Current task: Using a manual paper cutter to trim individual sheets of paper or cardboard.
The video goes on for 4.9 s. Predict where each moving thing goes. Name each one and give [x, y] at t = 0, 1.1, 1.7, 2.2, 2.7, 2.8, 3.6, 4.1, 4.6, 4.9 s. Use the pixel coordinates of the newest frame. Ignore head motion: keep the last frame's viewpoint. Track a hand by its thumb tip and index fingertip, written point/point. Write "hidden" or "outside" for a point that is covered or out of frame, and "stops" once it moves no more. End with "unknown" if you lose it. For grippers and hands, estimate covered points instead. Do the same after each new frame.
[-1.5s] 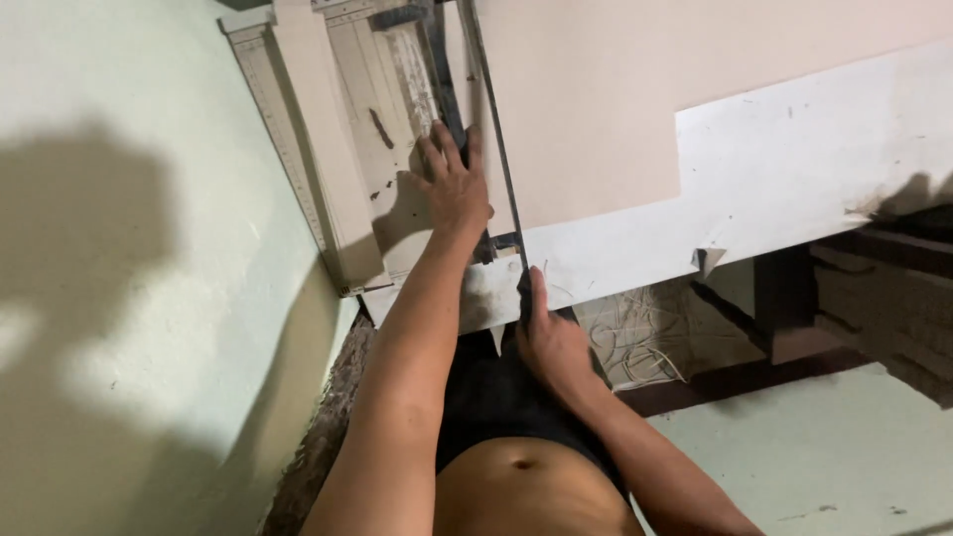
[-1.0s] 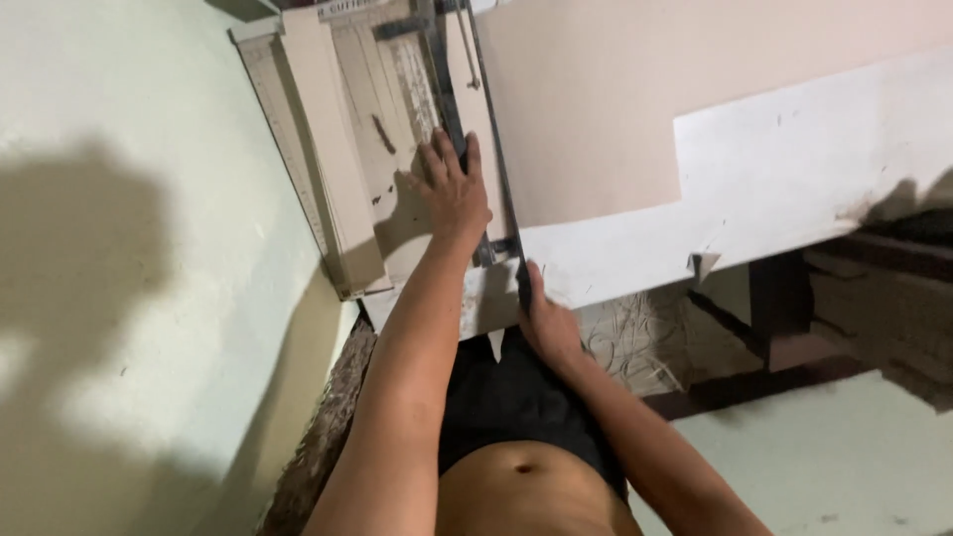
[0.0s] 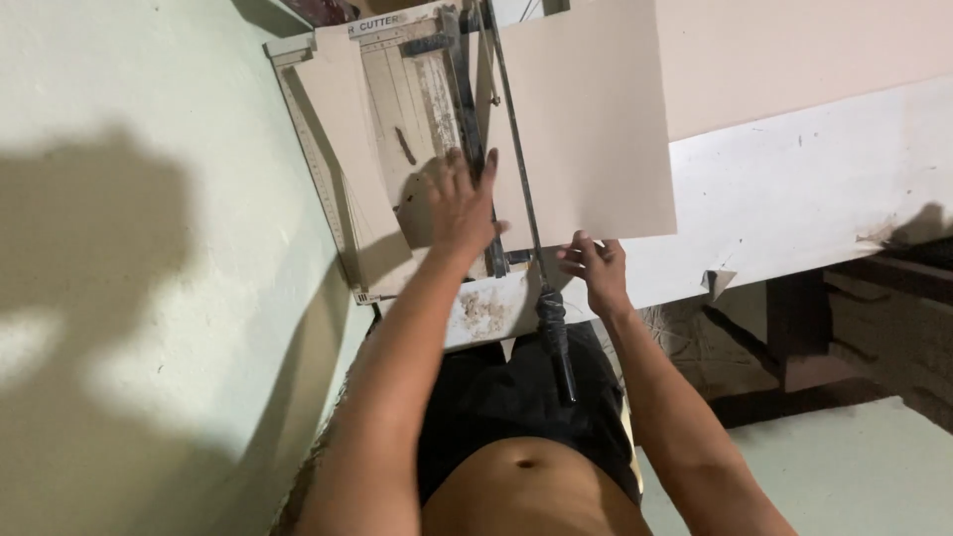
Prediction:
paper cutter blade arm with black handle: [535, 232] [535, 232] [535, 232] [535, 232] [527, 221] [524, 216] [536, 234] [536, 234] [538, 232] [523, 210]
beige cardboard sheet: [578, 127] [584, 128] [557, 132] [563, 134] [573, 134] [573, 134] [569, 128] [547, 135] [551, 134] [558, 129]
beige cardboard strip: hidden [474, 153] [349, 151] [362, 157] [362, 157] [362, 157] hidden hidden hidden hidden
beige cardboard strip: hidden hidden hidden hidden [504, 145] [500, 135] [421, 152] [357, 147] stops
left hand: [504, 227]/[493, 159] [503, 263]/[499, 262] [376, 165]/[320, 136] [507, 226]/[495, 150] [507, 227]/[493, 152] [507, 231]/[494, 157] [457, 265]/[448, 269] [457, 234]/[473, 201] [504, 220]/[489, 152] [505, 219]/[493, 144]
right hand: [579, 232]/[580, 233] [599, 241]/[588, 247] [571, 238]/[569, 239] [569, 241]/[564, 252] [535, 323]/[552, 269] [537, 326]/[553, 276] [622, 206]/[639, 173] [608, 219]/[612, 183] [531, 319]/[575, 255] [537, 309]/[549, 267]

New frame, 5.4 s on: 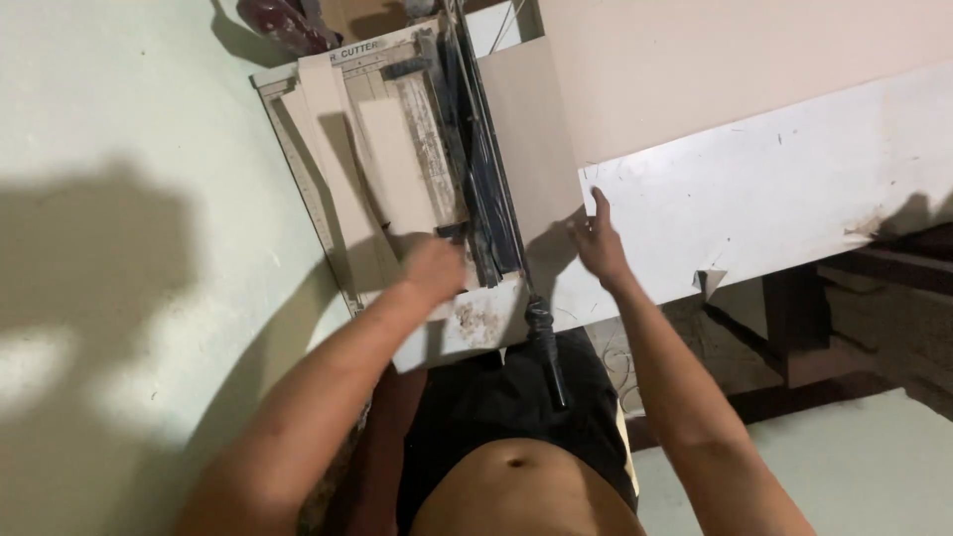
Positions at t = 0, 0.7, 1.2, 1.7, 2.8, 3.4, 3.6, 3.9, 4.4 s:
beige cardboard sheet: [536, 146] [506, 153] [505, 152] [525, 141] [493, 156] [514, 154] [514, 154] [507, 148] [526, 157]
beige cardboard strip: [398, 176] [359, 199] [359, 199] [359, 199] hidden hidden hidden hidden hidden
beige cardboard strip: hidden hidden hidden [470, 181] [359, 197] [359, 197] [359, 197] hidden hidden
beige cardboard strip: hidden hidden hidden hidden hidden [483, 159] [488, 158] [404, 191] [351, 189]
left hand: [446, 269]/[440, 274] [488, 232]/[471, 165] [487, 232]/[472, 161] [496, 271]/[495, 273] [485, 232]/[469, 160] [488, 230]/[474, 158] [500, 232]/[495, 227] [453, 281]/[454, 288] [398, 232]/[345, 177]
right hand: [576, 228]/[592, 188] [558, 226]/[561, 191] [525, 322]/[538, 275] [531, 239]/[566, 216] [534, 228]/[535, 196] [523, 326]/[539, 278] [533, 319]/[547, 287] [526, 227]/[546, 210] [534, 222]/[543, 200]

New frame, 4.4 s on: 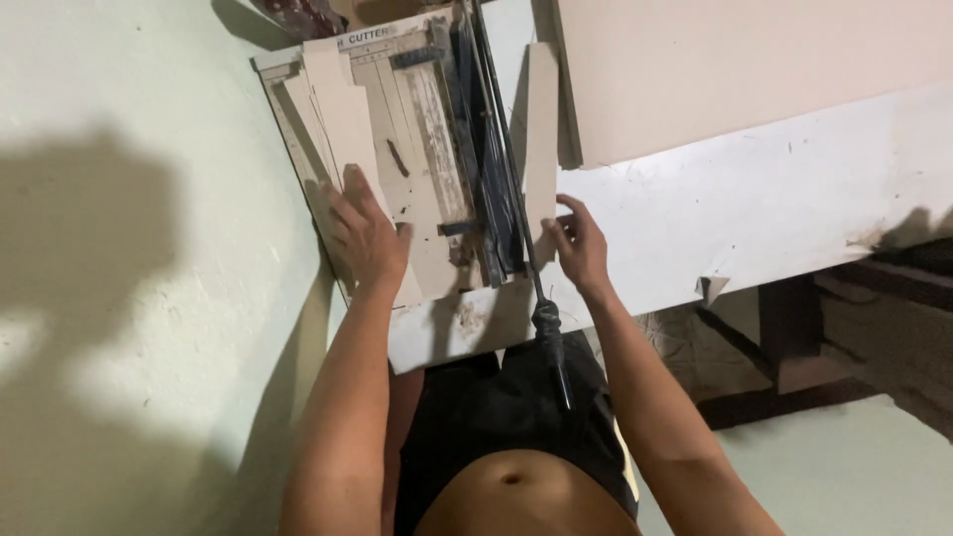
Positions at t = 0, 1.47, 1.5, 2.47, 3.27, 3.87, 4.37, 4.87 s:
beige cardboard sheet: [541, 152] [493, 148] [495, 145] [502, 160] hidden hidden hidden hidden
left hand: [404, 225]/[351, 165] [490, 226]/[481, 156] [490, 224]/[481, 156] [513, 244]/[524, 236] [335, 239]/[334, 227] [392, 175]/[303, 167] [399, 192]/[318, 173] [436, 217]/[355, 176]
right hand: [545, 220]/[555, 198] [547, 248]/[544, 222] [550, 267]/[551, 231] [549, 369]/[563, 302] [596, 372]/[597, 304] [668, 346]/[682, 315] [668, 278]/[680, 251] [682, 136]/[682, 150]

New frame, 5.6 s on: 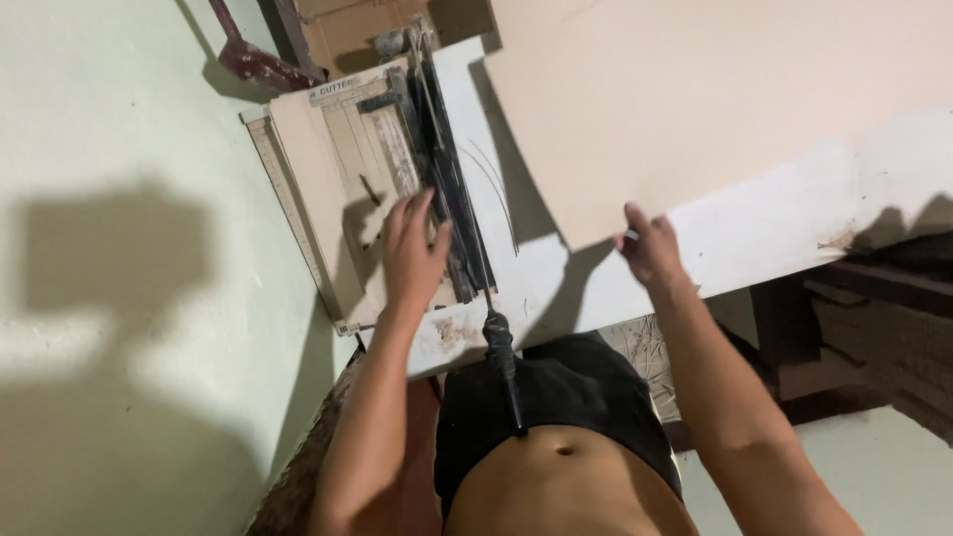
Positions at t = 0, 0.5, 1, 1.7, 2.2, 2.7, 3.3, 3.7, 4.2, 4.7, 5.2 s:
large beige cardboard sheet: [700, 89] [656, 156] [630, 167] [615, 165] [615, 156] [615, 156] [615, 149] [611, 159] [623, 147] [639, 135] [633, 135]
beige cardboard strip: hidden hidden hidden hidden [450, 188] [339, 213] [315, 208] hidden hidden hidden hidden
beige cardboard strip: hidden hidden hidden hidden hidden hidden hidden hidden [448, 178] [349, 199] [319, 201]
left hand: [448, 222]/[431, 191] [424, 310]/[416, 281] [451, 274]/[436, 240] [454, 245]/[439, 175] [457, 244]/[440, 180] [397, 293]/[395, 305] [429, 260]/[432, 218] [455, 250]/[442, 184] [461, 253]/[450, 198] [405, 290]/[407, 299] [354, 267]/[361, 259]
right hand: [631, 207]/[642, 215] [551, 264]/[559, 275] [525, 268]/[520, 286] [486, 310]/[506, 275] [480, 348]/[500, 310] [576, 248]/[597, 254] [550, 254]/[553, 252] [499, 301]/[519, 278] [485, 370]/[506, 309] [487, 281]/[489, 259] [494, 172]/[489, 156]

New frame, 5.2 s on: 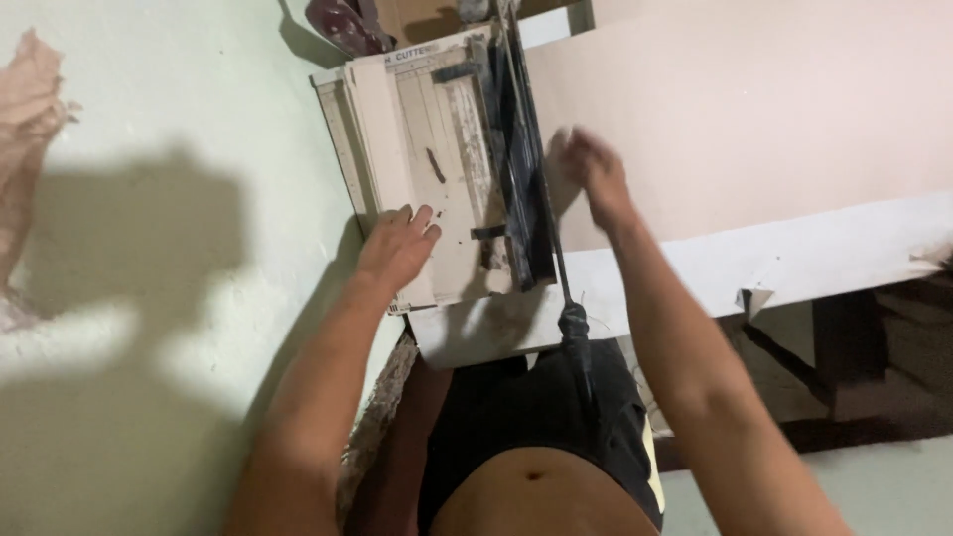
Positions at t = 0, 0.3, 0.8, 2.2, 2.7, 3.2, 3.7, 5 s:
paper cutter blade arm with black handle: [557, 247] [557, 247] [557, 247] [552, 228] [560, 246] stops
large beige cardboard sheet: [744, 116] [714, 112] [751, 122] [751, 122] [751, 122] [752, 141] [749, 135] [769, 132]
beige cardboard strip: hidden hidden hidden [524, 150] [514, 183] [369, 174] [364, 176] hidden
left hand: [417, 244]/[424, 236] [439, 242]/[442, 230] [426, 218]/[398, 168] [524, 227]/[516, 160] [536, 251]/[542, 240] [416, 238]/[420, 245] [531, 228]/[517, 155] [434, 243]/[439, 219]
right hand: [579, 150]/[571, 134] [559, 71]/[528, 91] [641, 182]/[650, 182] [563, 332]/[575, 285] [622, 286]/[608, 287] [653, 255]/[658, 259] [624, 237]/[616, 255] [685, 250]/[693, 251]

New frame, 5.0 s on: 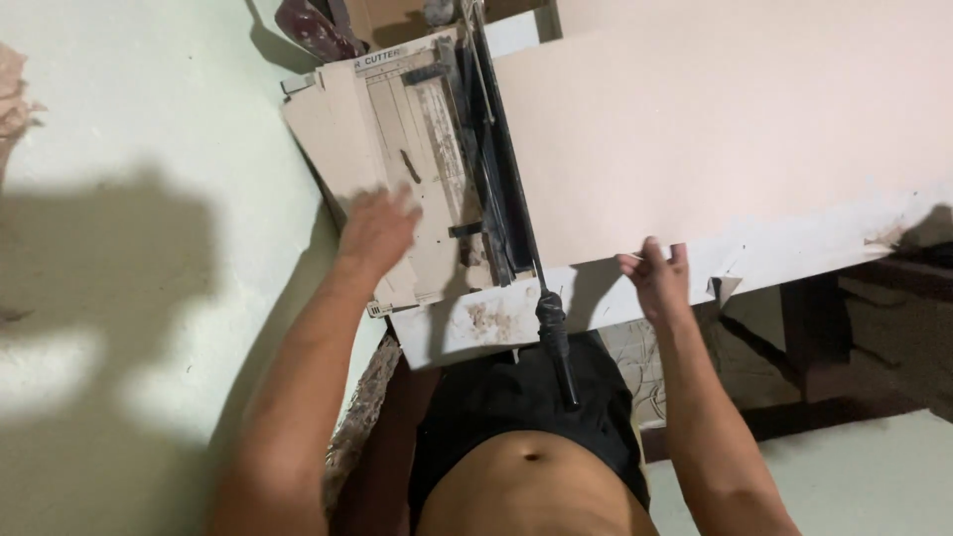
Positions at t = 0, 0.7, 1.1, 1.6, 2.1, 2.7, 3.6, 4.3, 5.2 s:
beige cardboard strip: hidden hidden hidden [500, 153] [374, 152] [363, 172] hidden hidden hidden
beige cardboard strip: hidden hidden hidden hidden hidden hidden [502, 152] [385, 169] [386, 164]
left hand: [406, 241]/[410, 217] [416, 170]/[382, 116] [499, 218]/[484, 144] [501, 219]/[493, 148] [427, 245]/[424, 257] [511, 221]/[488, 160] [501, 224]/[490, 153] [409, 245]/[413, 210] [486, 194]/[450, 144]
right hand: [649, 238]/[658, 239] [609, 231]/[615, 227] [571, 252]/[574, 254] [533, 328]/[552, 280] [655, 215]/[644, 229] [607, 233]/[604, 240] [532, 315]/[549, 284] [647, 225]/[650, 244] [600, 231]/[597, 236]

